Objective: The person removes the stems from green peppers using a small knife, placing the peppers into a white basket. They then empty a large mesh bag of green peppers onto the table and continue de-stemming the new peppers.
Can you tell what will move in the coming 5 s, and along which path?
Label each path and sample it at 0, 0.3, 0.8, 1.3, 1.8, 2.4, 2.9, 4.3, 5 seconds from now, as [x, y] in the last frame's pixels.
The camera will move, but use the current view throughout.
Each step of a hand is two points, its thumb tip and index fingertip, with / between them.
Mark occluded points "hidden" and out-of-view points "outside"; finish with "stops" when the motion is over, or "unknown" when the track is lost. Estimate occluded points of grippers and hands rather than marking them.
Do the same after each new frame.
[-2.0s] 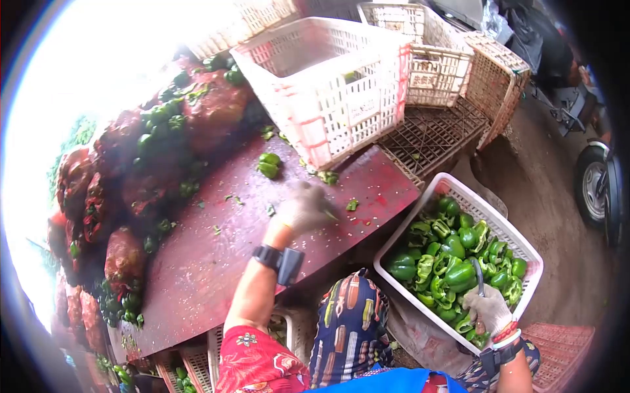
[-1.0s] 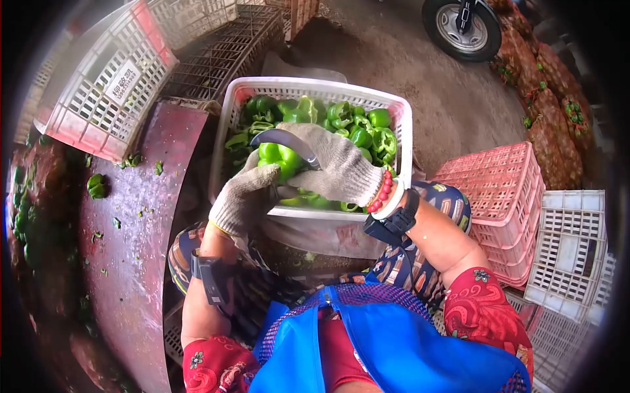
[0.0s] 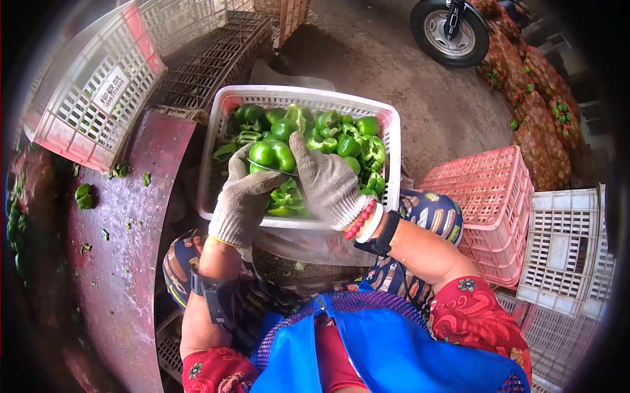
small curved knife: [278, 171] [277, 167] [298, 158] [320, 148] [307, 153] [316, 164] [333, 145] [318, 169] [332, 164]
green bell pepper: [271, 157] [271, 158] [265, 163] [238, 156] [290, 178] [293, 196] [299, 184] [292, 162] [297, 179]
left hand: [280, 183]/[274, 155] [280, 179]/[252, 144] [280, 187]/[268, 162] [238, 168]/[233, 144] [292, 200]/[287, 160] [266, 197]/[292, 172] [272, 173]/[293, 159] [292, 151]/[272, 131] [294, 176]/[288, 166]
right hand: [305, 173]/[296, 134] [309, 178]/[300, 135] [309, 186]/[302, 154] [303, 186]/[301, 144] [294, 191]/[285, 164] [309, 179]/[294, 183] [320, 163]/[300, 155] [315, 178]/[305, 156] [313, 178]/[302, 182]

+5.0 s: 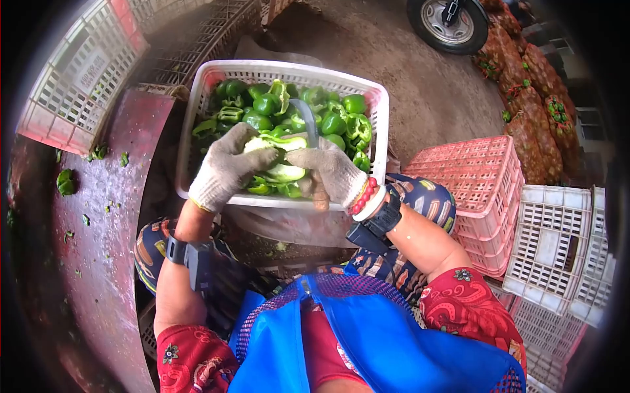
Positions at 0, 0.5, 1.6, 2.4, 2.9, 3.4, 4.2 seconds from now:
small curved knife: [313, 140] [298, 147] [275, 139] [313, 121] [299, 121] [292, 137] [337, 125]
green bell pepper: [276, 155] [265, 138] hidden hidden hidden hidden hidden
small split green pepper: [67, 182] [67, 182] [66, 183] [286, 138] [278, 144] [270, 144] hidden
left hand: [272, 151]/[267, 141] [249, 119]/[233, 108] [75, 181]/[70, 180] [275, 137]/[274, 136] [266, 159]/[254, 123] [278, 148]/[267, 151] [136, 312]/[137, 315]
right hand: [292, 153]/[281, 158] [280, 149]/[271, 161] [269, 135]/[263, 141] [287, 156]/[282, 124] [294, 117]/[284, 149] [286, 131]/[275, 162] [318, 115]/[314, 116]

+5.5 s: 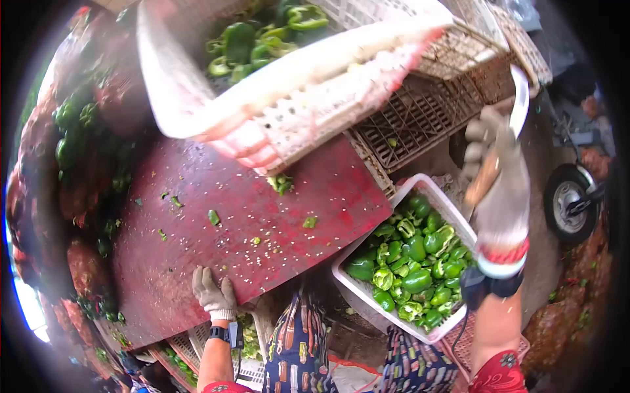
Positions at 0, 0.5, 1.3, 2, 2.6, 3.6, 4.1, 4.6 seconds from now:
small curved knife: [506, 138] hidden hidden hidden [466, 8] [466, 21] stops
white and pink plastic crate: [290, 74] [293, 53] [340, 63] [318, 55] [299, 40] [303, 45] [302, 50] [300, 52]
cut-open green pepper: hidden hidden hidden hidden [176, 31] [176, 31] [178, 30] [189, 137]
dark green bell pepper: hidden hidden hidden hidden hidden [171, 120] [181, 170] [181, 170]
left hand: [226, 280]/[206, 269] [227, 279]/[202, 266] [275, 165]/[239, 140] [228, 111]/[212, 90] [176, 143]/[166, 140] [198, 119]/[179, 112] [176, 40]/[159, 23] [181, 100]/[179, 89]
right hand: [506, 130]/[483, 117] [423, 17]/outside [473, 42]/[476, 34] [456, 32]/[466, 26] [448, 28]/[461, 23] [451, 30]/[461, 30] stops

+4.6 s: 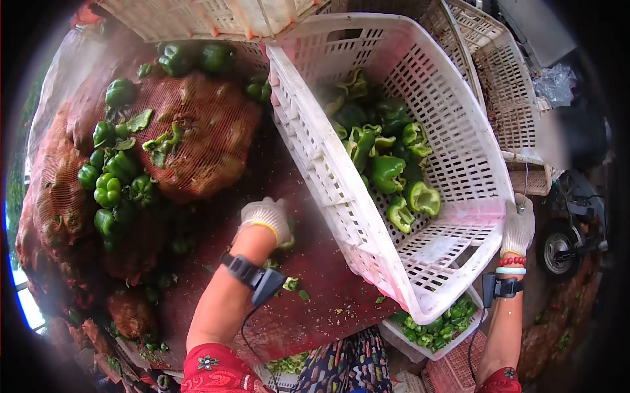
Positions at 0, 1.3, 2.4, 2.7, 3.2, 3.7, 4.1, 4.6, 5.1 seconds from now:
small curved knife: [525, 192] [526, 195] [529, 195] [529, 197] [528, 196] [527, 195] [534, 222] stops
white and pink plastic crate: [389, 165] [390, 162] [396, 173] [396, 169] [396, 163] [399, 159] [413, 169] [410, 178] [410, 173]
cut-open green pepper: [285, 236] [301, 255] stops
green bell pepper: hidden [263, 84] [269, 82] [266, 83] [235, 227] [226, 242] stops
left hand: [287, 212]/[276, 192] [275, 97]/[246, 78] [280, 94]/[258, 73] [278, 96]/[252, 75] [245, 233]/[205, 211] [294, 147]/[284, 156] [307, 164]/[299, 162] [296, 121]/[288, 99] [274, 260]/[267, 239]
right hand: [511, 202]/[516, 198] [512, 201]/[518, 198] [514, 201]/[518, 198] [513, 200]/[518, 198] [511, 203]/[519, 199] [509, 207]/[515, 196] [515, 233]/[520, 221] stops

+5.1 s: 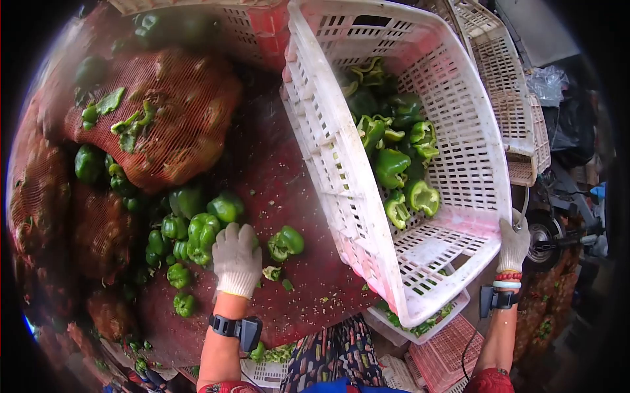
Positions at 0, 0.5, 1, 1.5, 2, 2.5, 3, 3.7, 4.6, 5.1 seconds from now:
small curved knife: [522, 214] [520, 211] [505, 204] [502, 227] [501, 235] [502, 204] [420, 237] [326, 264] [332, 269] [332, 269]
white and pink plastic crate: [396, 157] [403, 151] [356, 156] [370, 156] [372, 145] [369, 134] [362, 146] stops
small bright green pepper: [257, 351] [257, 351] [257, 351] [257, 351] [257, 351] [257, 351] [257, 351] [249, 301] [257, 298] [257, 298]
large green bell pepper: [89, 163] [89, 163] [89, 163] [89, 163] [89, 163] [89, 163] [89, 163] [89, 163] [89, 163] [88, 198]
left hand: [257, 251]/[249, 229] [385, 137]/[329, 122] [256, 184]/[237, 181] [246, 181]/[230, 178] [244, 166]/[229, 160] [247, 154]/[231, 147] [223, 339]/[224, 343] [235, 311]/[240, 311] [171, 291]/[163, 302] [172, 291]/[161, 301]
right hand: [504, 221]/[509, 211] [504, 220]/[509, 209] [493, 213]/[501, 204] [486, 241]/[494, 234] [480, 249]/[490, 243] [488, 216]/[498, 208] [416, 304]/[421, 298] [331, 276]/[332, 260] [100, 209]/[78, 189] [90, 206]/[83, 185]

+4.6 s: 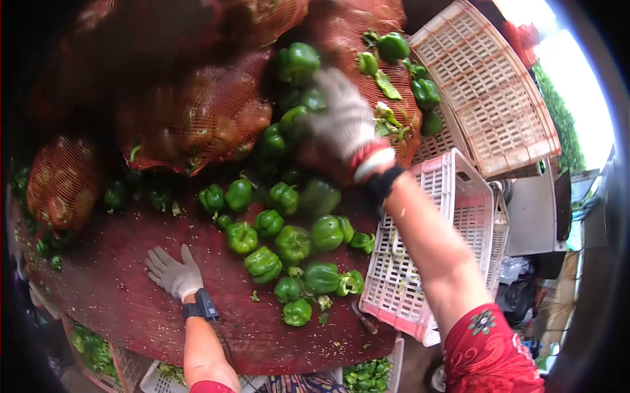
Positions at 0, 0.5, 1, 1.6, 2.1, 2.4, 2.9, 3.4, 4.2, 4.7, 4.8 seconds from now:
large green bell pepper: [298, 63] [283, 83] [264, 266] [270, 293] [270, 293] hidden hidden hidden hidden hidden hidden
large green bell pepper: hidden hidden [267, 144] [260, 260] [246, 266] stops
green pepper scraps: [390, 123] [390, 123] [390, 123] [390, 123] [390, 123] [390, 123] [390, 123] [390, 123] [390, 123] [385, 112] [387, 76]
right hand: [304, 115]/[319, 74] [289, 94]/[293, 70] [259, 229]/[256, 185] [259, 225]/[261, 202] [264, 149]/[272, 149] [266, 211]/[265, 198] [352, 285]/[333, 276] [376, 381]/[376, 377] [405, 73]/[419, 70] [368, 98]/[382, 98] [367, 70]/[382, 69]

